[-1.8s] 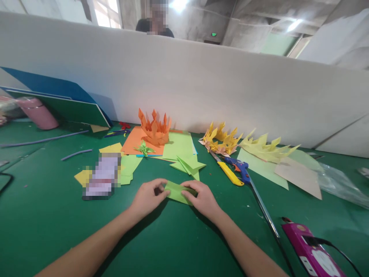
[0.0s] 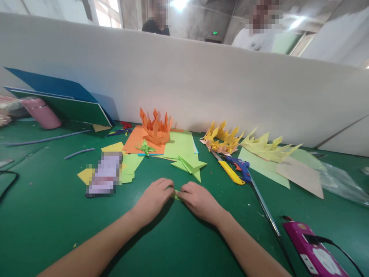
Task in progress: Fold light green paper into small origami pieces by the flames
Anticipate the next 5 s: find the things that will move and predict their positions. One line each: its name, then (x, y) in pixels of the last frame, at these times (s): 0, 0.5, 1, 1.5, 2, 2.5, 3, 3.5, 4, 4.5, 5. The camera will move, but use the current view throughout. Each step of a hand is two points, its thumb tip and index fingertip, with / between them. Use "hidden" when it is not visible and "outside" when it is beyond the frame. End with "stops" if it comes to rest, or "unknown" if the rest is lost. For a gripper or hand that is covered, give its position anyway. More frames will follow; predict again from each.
left hand: (173, 193)/(174, 196) (173, 194)/(176, 196) (168, 190)/(166, 192) (169, 194)/(179, 192) (170, 196)/(178, 199) (174, 204)/(177, 203) (173, 198)/(174, 202) (171, 198)/(174, 195) (174, 183)/(163, 177) (174, 184)/(170, 185) (177, 188)/(175, 184)
right hand: (180, 196)/(177, 198) (185, 197)/(178, 196) (185, 195)/(178, 193) (185, 189)/(182, 189) (187, 189)/(184, 189) (184, 195)/(180, 197) (183, 197)/(182, 203) (184, 200)/(178, 190) (176, 198)/(174, 198) (178, 190)/(175, 195) (176, 190)/(179, 198)

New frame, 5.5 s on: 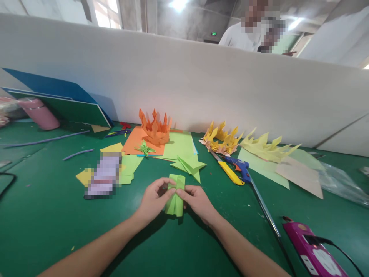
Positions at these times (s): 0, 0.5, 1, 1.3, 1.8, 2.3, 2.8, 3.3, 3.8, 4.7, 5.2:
light green paper being folded: (175, 195) (175, 197) (172, 196) (170, 191) (171, 189) (170, 189) (171, 189) (175, 195) (177, 203) (169, 186) (173, 189)
left hand: (176, 189)/(175, 186) (174, 191)/(180, 187) (175, 189)/(176, 184) (175, 187)/(173, 179) (177, 189)/(175, 176) (176, 189)/(172, 174) (174, 190)/(172, 174) (177, 199)/(181, 183) (179, 206)/(185, 193) (175, 193)/(172, 176) (179, 199)/(177, 177)
right hand: (176, 190)/(179, 200) (174, 192)/(181, 202) (172, 193)/(183, 205) (173, 194)/(181, 207) (172, 195)/(183, 206) (172, 195)/(181, 209) (180, 188)/(182, 190) (182, 189)/(188, 192) (192, 177)/(196, 183) (179, 196)/(174, 201) (182, 194)/(171, 189)

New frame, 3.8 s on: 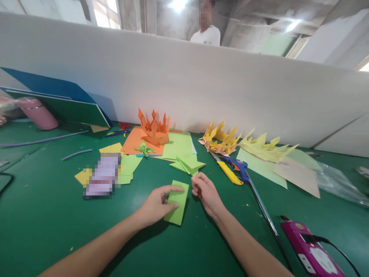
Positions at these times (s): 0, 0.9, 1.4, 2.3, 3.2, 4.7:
light green paper being folded: (176, 202) (169, 186) (173, 189) (176, 190) (173, 188) (177, 193)
left hand: (179, 206)/(184, 192) (175, 192)/(171, 176) (179, 199)/(177, 177) (177, 197)/(178, 190) (176, 187)/(170, 183) (176, 193)/(173, 191)
right hand: (192, 177)/(196, 182) (179, 196)/(174, 201) (182, 194)/(171, 189) (175, 196)/(177, 197) (177, 194)/(181, 184) (180, 188)/(183, 191)

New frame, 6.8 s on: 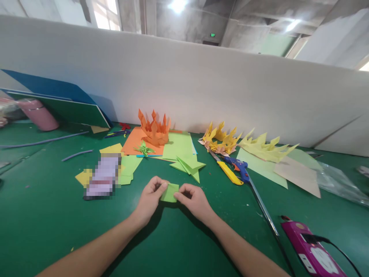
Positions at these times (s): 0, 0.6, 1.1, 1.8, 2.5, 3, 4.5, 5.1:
light green paper being folded: (170, 193) (170, 192) (160, 183) (160, 184) (161, 184) (167, 186) (176, 181) (177, 185)
blue hot glue gun: (241, 168) (241, 168) (241, 168) (239, 166) (223, 163) stops
yellow utility knife: (228, 171) (228, 171) (228, 171) (225, 169) (210, 170) stops
left hand: (170, 182)/(165, 188) (168, 182)/(165, 186) (158, 174)/(156, 179) (158, 173)/(155, 179) (160, 173)/(156, 179) (166, 179)/(162, 184) (174, 189)/(168, 184) (171, 189)/(174, 185)
right hand: (175, 193)/(181, 198) (172, 196)/(179, 197) (168, 208)/(171, 196) (240, 174)/(245, 171) (227, 173)/(225, 168) (223, 168)/(224, 167) (179, 187)/(187, 179) (182, 189)/(181, 192)

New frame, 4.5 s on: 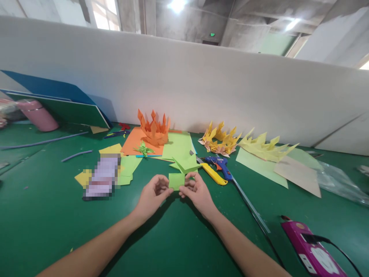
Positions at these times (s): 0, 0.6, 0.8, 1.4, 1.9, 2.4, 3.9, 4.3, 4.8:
light green paper being folded: (176, 182) (177, 186) (177, 187) (178, 185) (177, 183) (175, 182) (175, 188) (174, 191) (172, 188)
left hand: (174, 189)/(167, 184) (171, 190)/(174, 186) (171, 191)/(174, 189) (173, 191)/(175, 186) (171, 188)/(172, 188) (174, 189)/(174, 183) (174, 188)/(170, 186) (177, 192)/(169, 192) (174, 187)/(166, 191)
right hand: (179, 187)/(187, 180) (182, 190)/(181, 193) (183, 189)/(180, 191) (177, 194)/(177, 187) (179, 188)/(177, 185) (179, 190)/(179, 185) (178, 187)/(182, 184) (175, 190)/(181, 190) (173, 193)/(177, 196)

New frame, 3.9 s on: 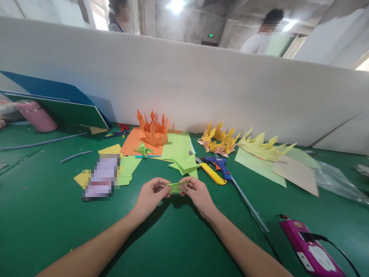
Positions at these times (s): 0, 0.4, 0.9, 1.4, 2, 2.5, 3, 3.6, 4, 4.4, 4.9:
left hand: (173, 188)/(169, 186) (176, 192)/(169, 192) (173, 187)/(165, 191) (174, 189)/(164, 193) (175, 191)/(165, 194) (175, 194)/(168, 194) (178, 196)/(171, 187) (174, 190)/(169, 187) (172, 188)/(166, 183) (151, 169)/(150, 167) (130, 163)/(131, 160)
right hand: (177, 187)/(181, 184) (175, 190)/(180, 190) (173, 193)/(176, 196) (173, 194)/(178, 199) (173, 198)/(174, 198) (173, 193)/(176, 191) (175, 189)/(179, 190) (174, 190)/(179, 191) (173, 197)/(179, 180) (175, 189)/(183, 192) (175, 189)/(182, 191)

